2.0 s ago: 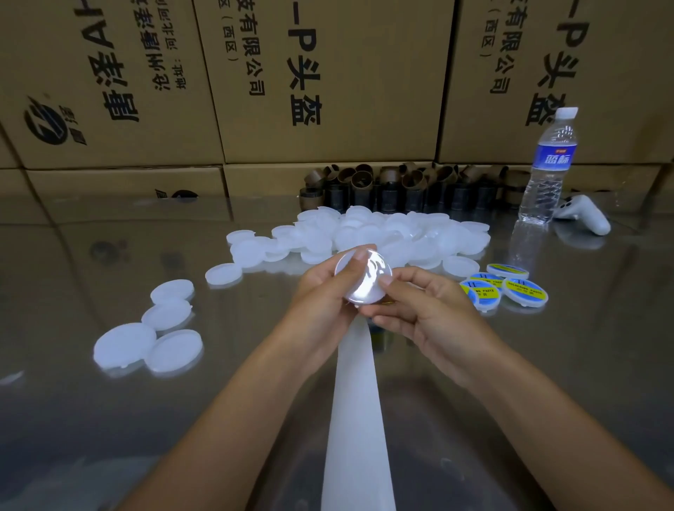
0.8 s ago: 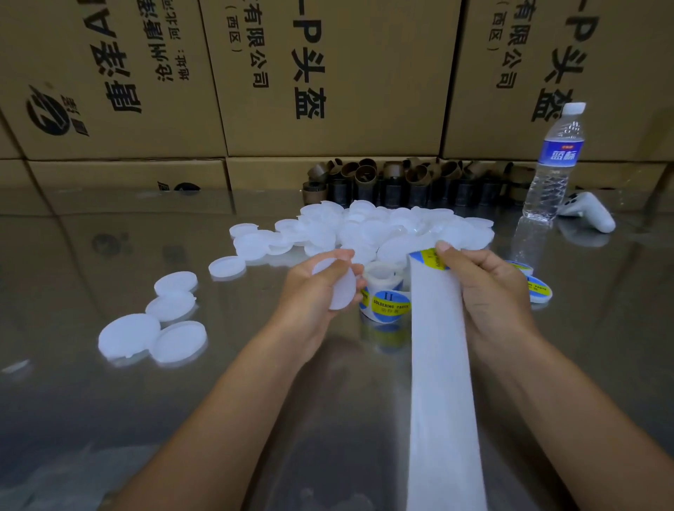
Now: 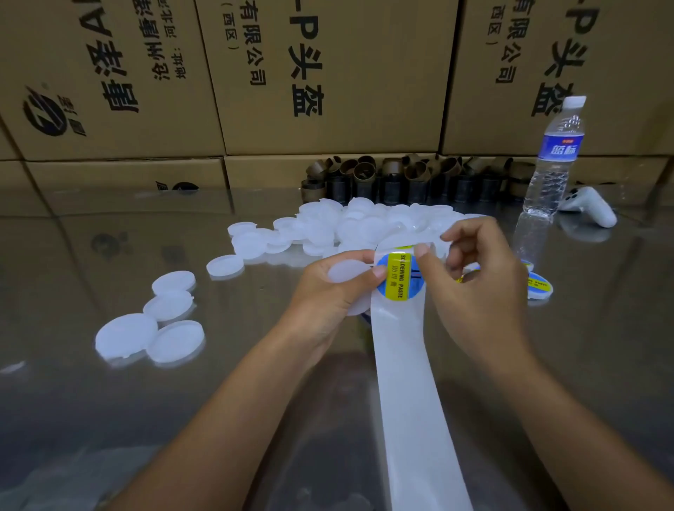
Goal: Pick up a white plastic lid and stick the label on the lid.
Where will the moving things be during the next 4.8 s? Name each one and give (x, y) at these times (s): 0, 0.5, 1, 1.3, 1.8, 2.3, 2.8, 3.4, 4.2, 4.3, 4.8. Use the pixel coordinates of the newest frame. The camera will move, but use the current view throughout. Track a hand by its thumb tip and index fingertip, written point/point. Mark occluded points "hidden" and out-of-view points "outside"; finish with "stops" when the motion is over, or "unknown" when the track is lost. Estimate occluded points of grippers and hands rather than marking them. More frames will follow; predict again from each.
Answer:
white plastic lid: (351, 286) (350, 291) (343, 300) (341, 292) (330, 279) (366, 284) (373, 285) (376, 285) (380, 288) stops
round blue and yellow label: (399, 275) (393, 282) (381, 294) (396, 296) (432, 202) (388, 256) (376, 289) (376, 291) (381, 287) stops
round blue and yellow label: hidden hidden (392, 262) (392, 268) (394, 279) stops
label roll with white backing strip: (405, 358) (400, 363) (391, 369) (391, 369) (426, 387) stops
left hand: (386, 270)/(396, 263) (376, 264)/(390, 270) (363, 264)/(380, 267) (365, 256)/(378, 265) (325, 234)/(343, 248) (356, 249)/(391, 251) (359, 245)/(399, 257) (359, 245)/(399, 258) (382, 307)/(413, 276) (391, 313)/(415, 277) (392, 268)/(413, 263)
right hand: (419, 240)/(437, 241) (397, 268)/(397, 248) (372, 279)/(370, 285) (439, 225)/(408, 294) (427, 235)/(440, 186) (404, 250)/(379, 231) (378, 280)/(361, 268) (380, 282)/(358, 271) (395, 271)/(361, 251) (395, 270)/(367, 243) (406, 256)/(412, 225)

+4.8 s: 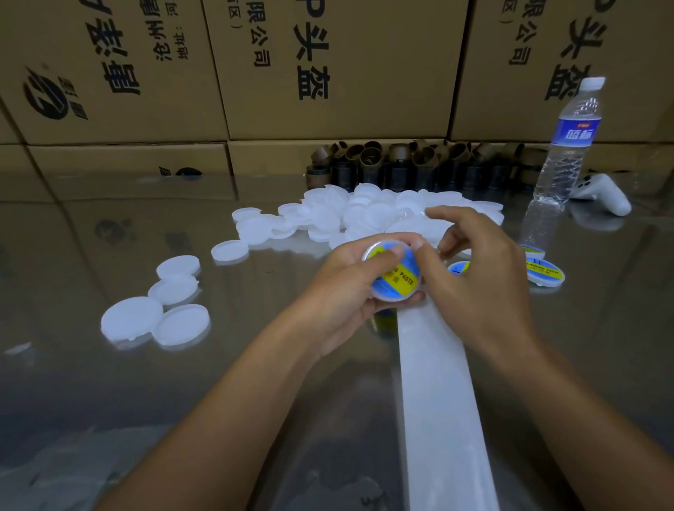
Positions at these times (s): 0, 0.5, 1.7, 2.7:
white plastic lid: (392, 271) (387, 247) (410, 226) (526, 293)
round blue and yellow label: (393, 271) (388, 248) (410, 226) (527, 290)
left hand: (402, 251)/(425, 246) (390, 220)/(412, 213) (399, 236)/(394, 220) (352, 280)/(382, 272)
right hand: (417, 239)/(424, 208) (402, 228)/(407, 234) (431, 218)/(430, 205) (390, 288)/(388, 265)

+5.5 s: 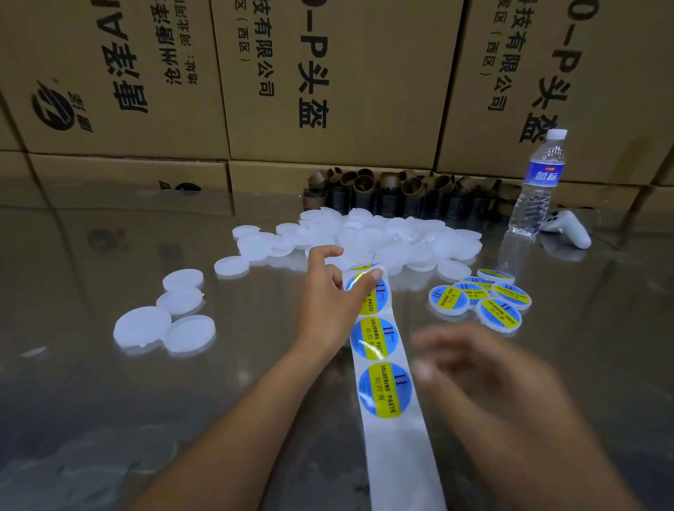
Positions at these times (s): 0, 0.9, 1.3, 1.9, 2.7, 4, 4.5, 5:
round blue and yellow label: hidden (381, 387) (392, 398) (412, 381) (414, 424) (473, 437) (420, 397) (376, 365)
label roll with white backing strip: hidden (382, 365) (393, 369) (413, 365) (421, 377) (429, 356) (416, 344) (388, 359)

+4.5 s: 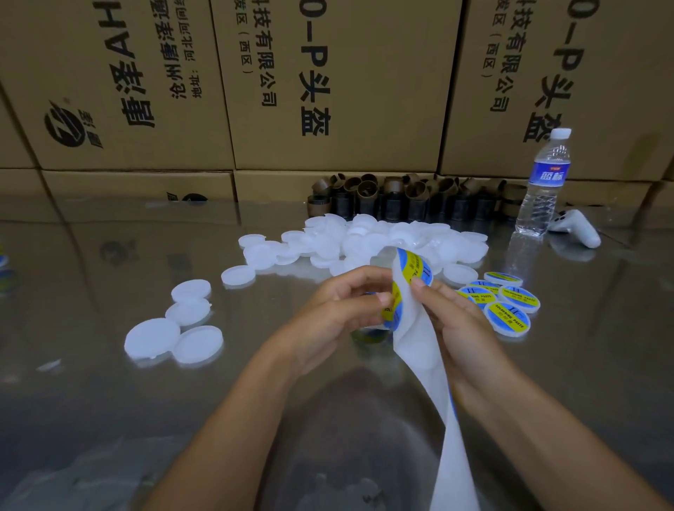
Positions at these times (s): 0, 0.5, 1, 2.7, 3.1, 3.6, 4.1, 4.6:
white plastic lid: (459, 274) (459, 274) (459, 274) hidden (454, 271) (449, 274) (454, 270) (412, 273)
round blue and yellow label: (427, 406) (382, 374) hidden hidden (387, 402) (393, 409) (394, 417) (402, 410)
label roll with white backing strip: (421, 353) (394, 368) hidden hidden (382, 348) (387, 352) (389, 353) (394, 362)
left hand: (387, 297)/(404, 281) (398, 298)/(383, 314) unknown
right hand: (409, 281)/(388, 276) (372, 354)/(366, 337) unknown

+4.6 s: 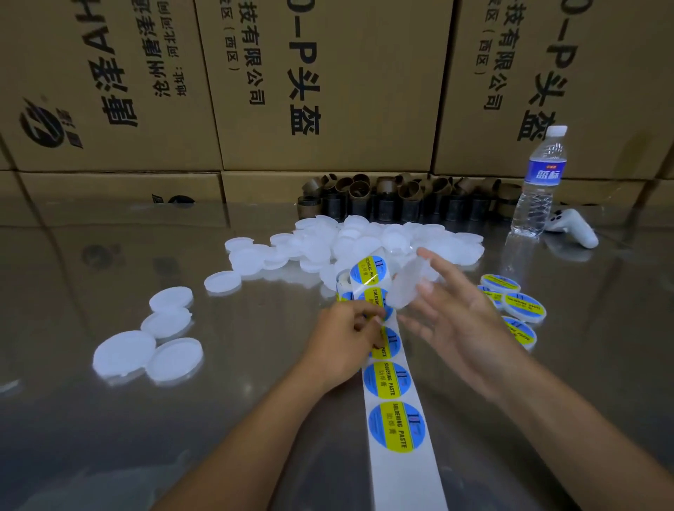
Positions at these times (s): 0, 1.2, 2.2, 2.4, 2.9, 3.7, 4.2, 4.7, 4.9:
white plastic lid: (405, 282) (368, 301) (364, 327) (368, 342) (360, 331) (362, 333) (349, 325) (344, 319) (327, 294)
round blue and yellow label: (397, 427) (402, 469) (414, 328) (413, 330) (400, 321) (404, 321) (450, 326) (447, 232) (443, 236)
label roll with white backing strip: (388, 374) (394, 390) (417, 375) (416, 375) (402, 381) stops
left hand: (373, 317)/(388, 317) (363, 297)/(375, 286) (377, 289)/(399, 301) (402, 310)/(405, 327) (387, 294)/(404, 302) (392, 300)/(410, 314) (370, 291)/(378, 309) (377, 292)/(374, 298) (330, 260)/(334, 260)
right hand: (419, 285)/(408, 246) (393, 401)/(395, 401) (423, 286)/(435, 270) (420, 287)/(443, 263) (397, 317)/(399, 292) (400, 313)/(400, 297) (467, 254)/(449, 313) (400, 321)/(438, 238) (397, 321)/(436, 240)

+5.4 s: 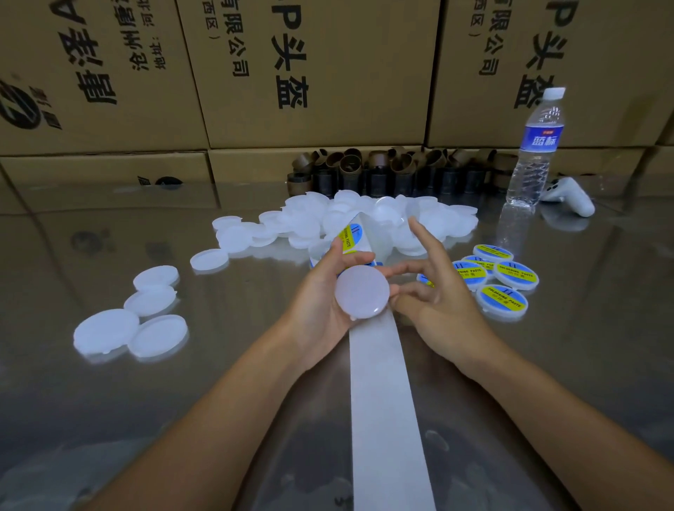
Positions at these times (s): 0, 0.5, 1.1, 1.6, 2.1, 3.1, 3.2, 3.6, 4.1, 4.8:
white plastic lid: (362, 292) (363, 298) (368, 305) (371, 307) (373, 310) (376, 305) (375, 302) (383, 291) (381, 272) (408, 253)
round blue and yellow label: (411, 211) (394, 240) (378, 301) (375, 308) (375, 310) (377, 305) (376, 302) (383, 291) (381, 271) (408, 253)
left hand: (341, 235)/(375, 259) (341, 246)/(376, 271) (348, 248)/(384, 269) (349, 248)/(392, 272) (353, 249)/(404, 274) (374, 279)/(397, 280) (374, 276)/(396, 276) (383, 286)/(396, 282) (388, 289)/(389, 270) (378, 280)/(379, 266)
right hand: (388, 292)/(404, 219) (393, 272)/(403, 233) (383, 291)/(359, 284) (374, 301)/(349, 292) (375, 302)/(349, 289) (381, 280)/(391, 255) (382, 275)/(392, 264) (395, 267)/(390, 277) (391, 271)/(388, 265) (419, 259)/(417, 234)

